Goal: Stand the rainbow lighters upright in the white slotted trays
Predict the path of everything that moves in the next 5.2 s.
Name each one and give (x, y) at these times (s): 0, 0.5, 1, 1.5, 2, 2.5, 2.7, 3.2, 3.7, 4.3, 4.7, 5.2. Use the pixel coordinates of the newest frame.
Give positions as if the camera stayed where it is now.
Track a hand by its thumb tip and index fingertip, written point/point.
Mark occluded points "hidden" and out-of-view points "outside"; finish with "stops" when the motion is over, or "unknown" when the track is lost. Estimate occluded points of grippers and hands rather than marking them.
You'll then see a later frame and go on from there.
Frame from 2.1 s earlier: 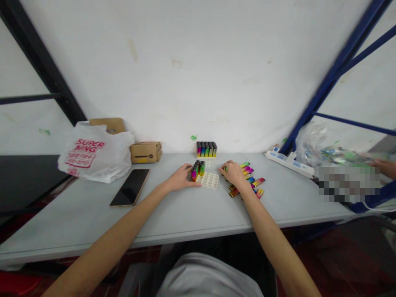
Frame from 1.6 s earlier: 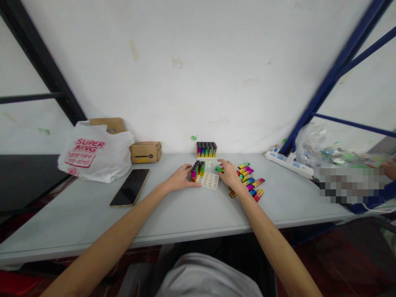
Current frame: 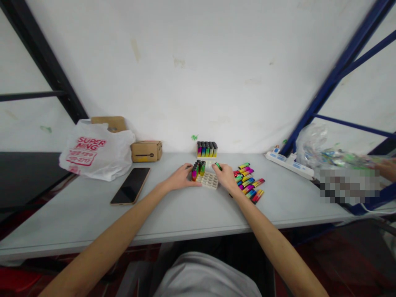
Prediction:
green and gold rainbow lighter: (218, 167) (217, 166) (208, 171) (204, 170) stops
red-orange rainbow lighter: hidden hidden hidden hidden hidden hidden hidden (227, 164) (223, 161) (221, 166) (220, 166) (210, 173)
right hand: (213, 164)/(218, 174) (210, 163)/(215, 172) (206, 166)/(211, 174) (202, 172)/(206, 173) (208, 164)/(212, 170) (224, 170)/(231, 171) (226, 166)/(232, 167) (225, 165)/(226, 161) (219, 155)/(220, 157) (215, 164)/(218, 172) (213, 162)/(216, 171) (206, 167)/(211, 175)

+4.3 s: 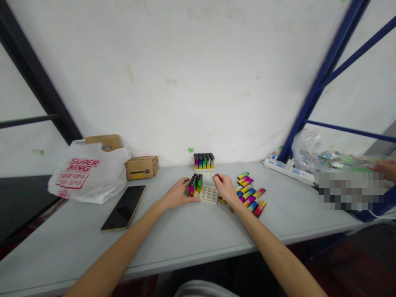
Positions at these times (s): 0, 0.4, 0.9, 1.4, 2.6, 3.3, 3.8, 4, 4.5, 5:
red-orange rainbow lighter: (220, 178) (218, 178) (208, 187) (199, 189) stops
green and gold rainbow lighter: hidden hidden hidden hidden (231, 180) (221, 171) (218, 177) (216, 180) stops
right hand: (213, 176)/(217, 184) (211, 175)/(214, 183) (204, 181)/(210, 188) (196, 189)/(200, 190) (231, 176)/(230, 174) (216, 170)/(214, 174) unknown

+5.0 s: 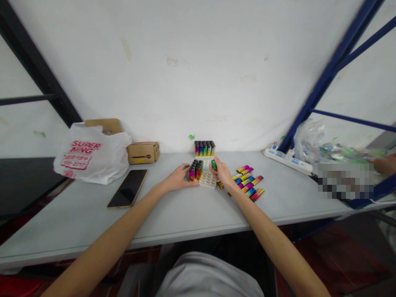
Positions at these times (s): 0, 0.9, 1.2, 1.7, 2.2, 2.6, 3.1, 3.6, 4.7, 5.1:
green and gold rainbow lighter: (214, 166) (199, 176) stops
red and gold rainbow lighter: (237, 176) (237, 176) (237, 176) hidden hidden hidden (225, 177) (224, 173) (220, 167) (219, 166)
right hand: (214, 155)/(211, 168) (197, 171)/(204, 177) (196, 175)/(204, 178) (217, 159)/(220, 167) (219, 169)/(227, 169) (219, 172)/(223, 168) (220, 171)/(222, 172) (220, 173)/(221, 167) (214, 164)/(220, 173) (211, 162)/(215, 168)

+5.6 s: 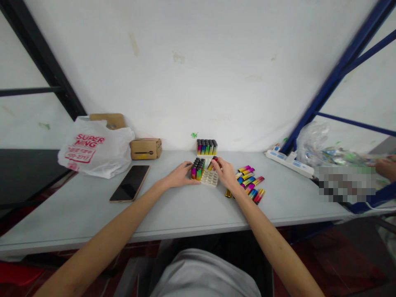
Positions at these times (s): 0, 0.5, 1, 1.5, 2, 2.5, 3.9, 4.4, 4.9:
yellow-gold rainbow lighter: (244, 168) (244, 168) (235, 167) (227, 166) (221, 158) (221, 165) (208, 170) stops
magenta and gold rainbow lighter: hidden hidden hidden hidden hidden (248, 171) (248, 171) (248, 171) (237, 170)
right hand: (212, 161)/(213, 169) (207, 167)/(207, 168) (231, 166)/(235, 165) (226, 169)/(226, 165) (216, 154)/(217, 155) (216, 161)/(220, 171) (207, 166)/(211, 172) (214, 161)/(217, 167) (233, 168)/(233, 165)

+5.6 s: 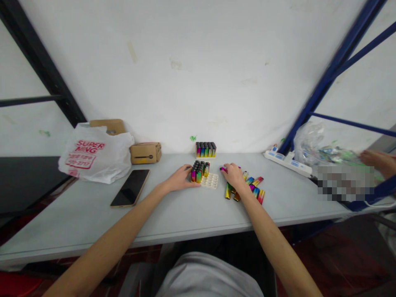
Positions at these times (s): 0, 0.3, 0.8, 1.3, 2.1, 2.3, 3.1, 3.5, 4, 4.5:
magenta and gold rainbow lighter: (224, 170) (224, 162) (224, 165) (221, 167) (208, 173) stops
magenta and gold rainbow lighter: hidden hidden (238, 172) (238, 172) (238, 172) (238, 172) (238, 168) (234, 163) (224, 162) (222, 167)
right hand: (223, 170)/(223, 168) (219, 162)/(219, 160) (216, 161)/(222, 172) (215, 165)/(221, 172) (207, 168)/(213, 175) (207, 169)/(210, 175) (236, 168)/(239, 166) (232, 164)/(232, 159) (220, 158)/(222, 158) (220, 155)/(223, 171)

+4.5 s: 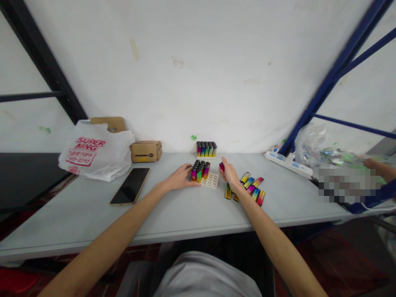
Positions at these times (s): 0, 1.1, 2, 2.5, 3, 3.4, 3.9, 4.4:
magenta and gold rainbow lighter: (222, 167) (217, 168) (206, 174) stops
yellow-gold rainbow lighter: (245, 177) (245, 177) (245, 177) (245, 177) (238, 169) (233, 164) (226, 166) (227, 160)
right hand: (221, 154)/(224, 170) (213, 161)/(213, 163) (205, 172)/(209, 173) (202, 177)/(211, 179) (243, 169)/(244, 167) (228, 166)/(227, 160) (224, 159)/(224, 158) (222, 160)/(221, 158)

